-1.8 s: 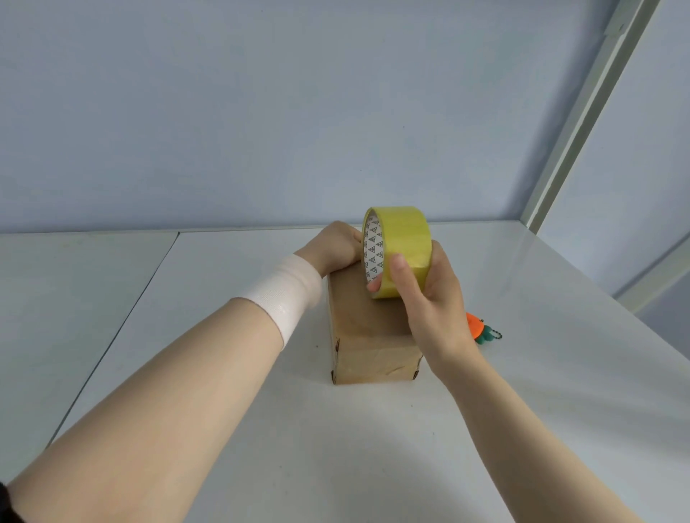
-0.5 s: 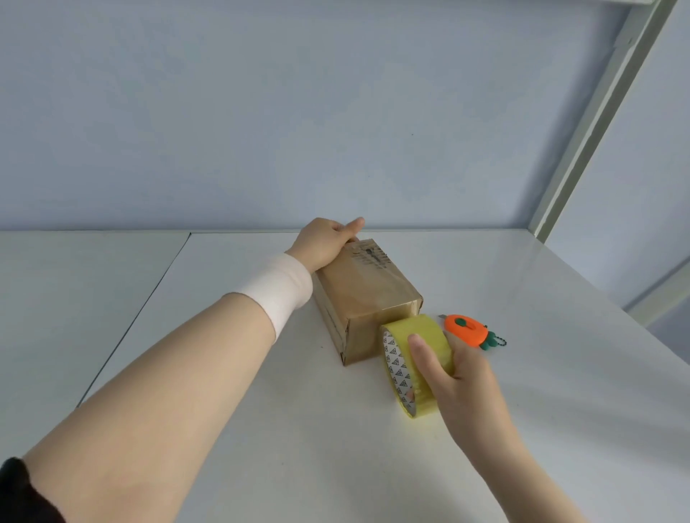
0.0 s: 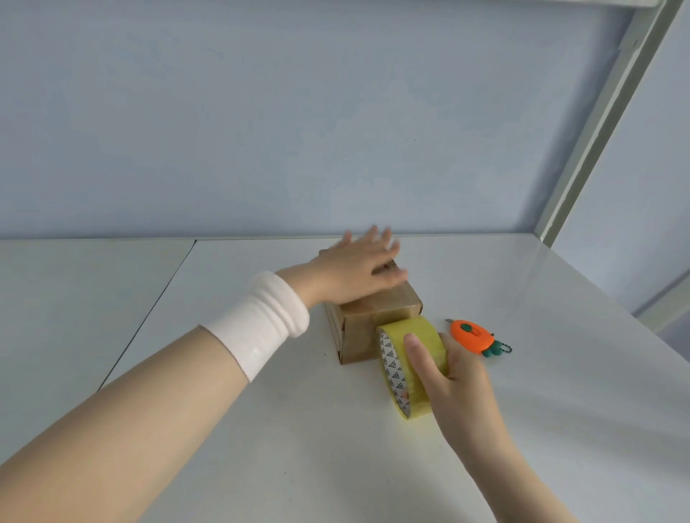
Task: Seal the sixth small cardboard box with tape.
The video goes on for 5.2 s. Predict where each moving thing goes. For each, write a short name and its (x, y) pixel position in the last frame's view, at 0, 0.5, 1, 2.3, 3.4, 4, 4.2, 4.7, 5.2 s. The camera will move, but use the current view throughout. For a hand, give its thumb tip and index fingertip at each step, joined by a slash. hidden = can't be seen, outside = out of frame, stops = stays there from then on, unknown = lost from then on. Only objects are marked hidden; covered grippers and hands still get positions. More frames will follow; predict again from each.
small cardboard box: (369, 311) (369, 303) (364, 298) (348, 266) (361, 297) (357, 305) (356, 305) (361, 295) (363, 280)
yellow tape roll: (413, 366) (412, 362) (412, 342) (380, 229) (375, 228) (378, 257) (384, 263) (397, 356) (397, 204)
left hand: (400, 271)/(396, 237) (408, 300)/(408, 254) (386, 287)/(404, 259) (348, 198)/(335, 213) (339, 226)/(344, 244) (338, 238)/(337, 250) (339, 239)/(339, 253) (358, 282)/(362, 241) (353, 214)/(358, 216)
right hand: (406, 334)/(408, 361) (406, 330)/(409, 355) (406, 298)/(404, 327) (377, 230)/(364, 244) (383, 200)/(365, 217) (390, 233)/(369, 249) (384, 251)/(376, 268) (393, 339)/(387, 353) (396, 156)/(375, 189)

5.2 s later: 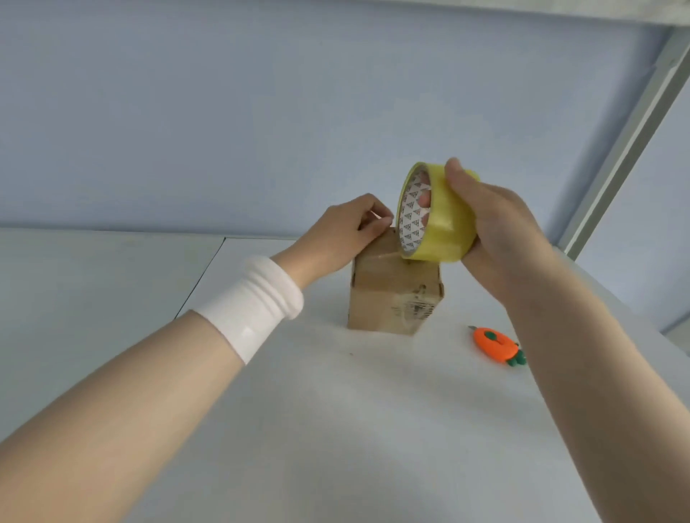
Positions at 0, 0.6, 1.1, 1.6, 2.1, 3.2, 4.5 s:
small cardboard box: (394, 284) (390, 287) (383, 280) (388, 285) (394, 302) (394, 296) (396, 273)
yellow tape roll: (437, 211) (429, 213) (434, 290) (449, 289) (410, 227) (443, 351) (431, 192)
left hand: (387, 219)/(391, 221) (381, 221)/(390, 234) (380, 219)/(393, 228) (397, 257)/(404, 229) (380, 234)/(376, 254) (370, 240)/(364, 255) (414, 254)/(404, 214)
right hand: (438, 165)/(417, 196) (428, 187)/(417, 206) (419, 280)/(424, 295) (445, 267)/(435, 280) (413, 194)/(406, 217) (439, 313)/(440, 350) (428, 173)/(422, 187)

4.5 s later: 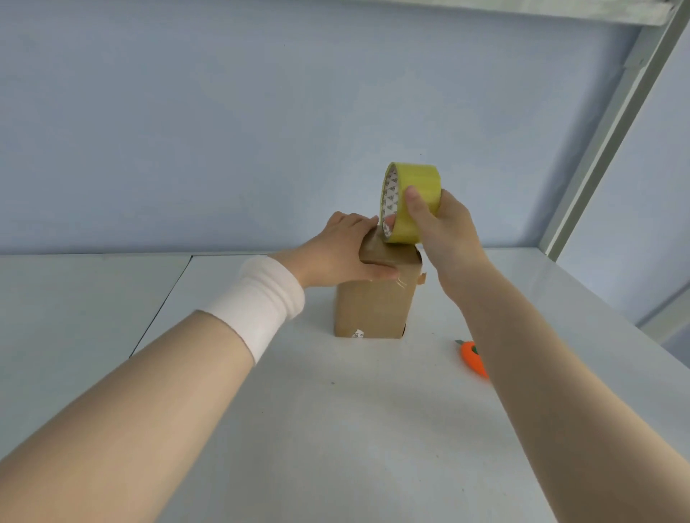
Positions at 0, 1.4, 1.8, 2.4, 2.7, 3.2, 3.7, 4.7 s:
small cardboard box: (377, 289) (396, 321) (396, 325) (397, 328) (397, 313) (400, 306) (387, 307) (383, 296)
yellow tape roll: (411, 203) (449, 280) (418, 256) (434, 282) (451, 399) (456, 371) (422, 224) (448, 305)
left hand: (396, 269)/(383, 225) (391, 277)/(397, 274) (371, 261)/(369, 271) (371, 260)/(370, 270) (371, 261)/(374, 266) (401, 323)/(409, 285) (384, 236)/(399, 245) (382, 241)/(386, 218)
right hand: (407, 183)/(400, 197) (438, 206)/(432, 263) (412, 248)/(401, 266) (434, 280)/(420, 289) (447, 377)/(436, 390) (444, 339)/(436, 340) (417, 181)/(401, 218) (448, 276)/(441, 305)

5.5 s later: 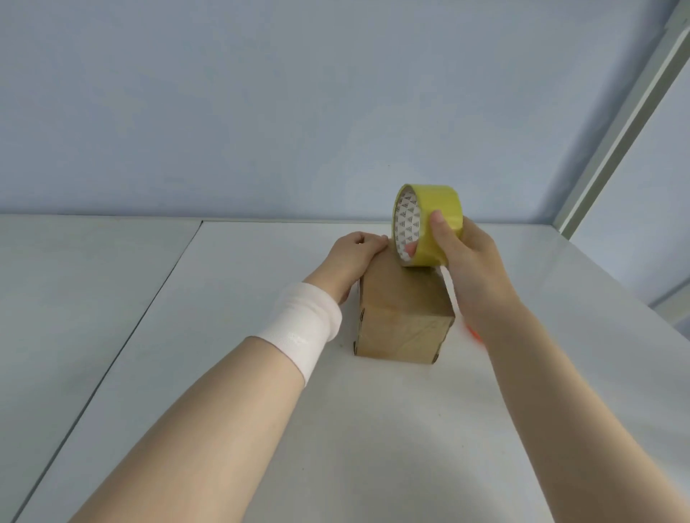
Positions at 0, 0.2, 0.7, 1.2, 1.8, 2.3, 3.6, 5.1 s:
small cardboard box: (403, 303) (404, 305) (400, 291) (392, 265) (400, 251) stops
yellow tape roll: (427, 224) (435, 249) (465, 333) (430, 328) (431, 332) (424, 328) (425, 326) (424, 334)
orange carrot-shaped cutter: (473, 332) (473, 332) (473, 332) (473, 332) (473, 332) (522, 329) (456, 256) (445, 248)
left hand: (386, 237)/(384, 244) (386, 236)/(386, 244) (384, 231)/(383, 239) (452, 270)/(446, 235) (417, 254)/(403, 267) (409, 278)/(407, 290) (404, 276)/(404, 289) (414, 280)/(418, 289)
right hand: (432, 210)/(414, 226) (450, 219)/(421, 241) (459, 290)/(456, 330) (425, 292)/(422, 319) (430, 275)/(417, 300) (471, 319)/(480, 305) (426, 259)/(422, 244) (420, 250)/(422, 236)

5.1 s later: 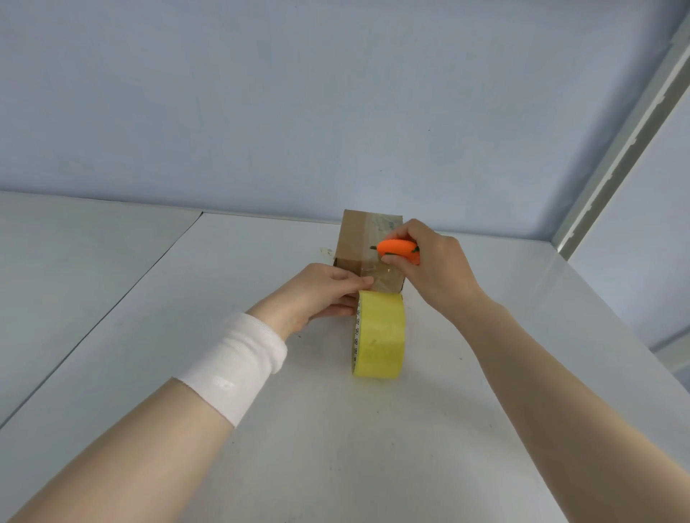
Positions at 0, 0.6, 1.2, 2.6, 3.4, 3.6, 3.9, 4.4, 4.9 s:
small cardboard box: (369, 248) (369, 248) (369, 248) (372, 258) (375, 301) (373, 304) (372, 310) (370, 294) (376, 310)
yellow tape roll: (378, 333) (292, 317) (210, 311) (217, 262) stops
orange carrot-shaped cutter: (398, 250) (317, 239) (225, 243) (253, 260) stops
left hand: (376, 280)/(377, 289) (281, 255)/(288, 265) (212, 289)/(203, 267) (384, 281)/(377, 227) (391, 280)/(393, 248) (400, 281)/(374, 228) (405, 303)/(374, 232) (357, 300)/(367, 248) (392, 222)/(391, 195)
right hand: (383, 252)/(388, 238) (293, 218)/(298, 224) (192, 245)/(188, 234) (375, 283)/(372, 245) (415, 241)/(393, 233) (388, 244)/(381, 211) (380, 262)/(372, 230) (399, 296)/(393, 247) (398, 236)/(398, 206)

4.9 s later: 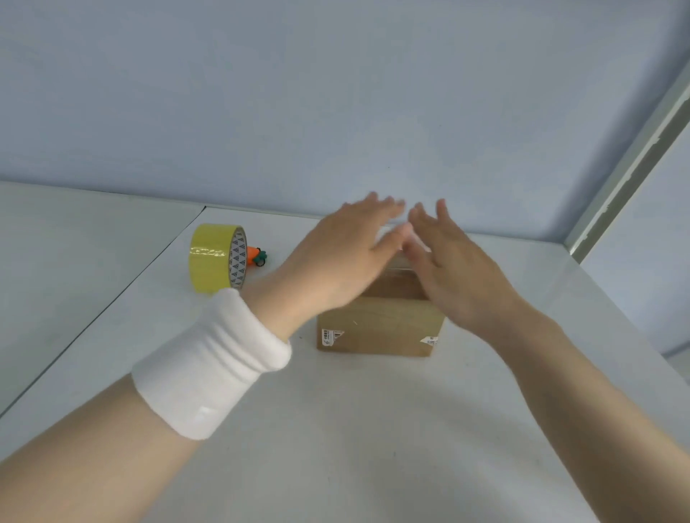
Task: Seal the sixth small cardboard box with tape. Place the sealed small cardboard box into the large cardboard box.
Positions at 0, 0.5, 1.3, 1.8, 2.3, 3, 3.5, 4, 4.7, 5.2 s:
small cardboard box: (381, 313) (378, 305) (378, 315) (389, 313) (377, 310) (371, 323) (468, 454) hidden hidden outside
left hand: (400, 221)/(399, 193) (395, 325)/(389, 238) (319, 242)/(350, 257) (323, 249)/(349, 245) (348, 250)/(327, 255) (388, 275)/(379, 238) (466, 495)/(490, 317) unknown
right hand: (406, 236)/(406, 204) (380, 279)/(392, 233) (454, 272)/(412, 278) (462, 271)/(413, 273) (428, 252)/(434, 266) (368, 316)/(378, 243) (470, 518)/(490, 300) unknown

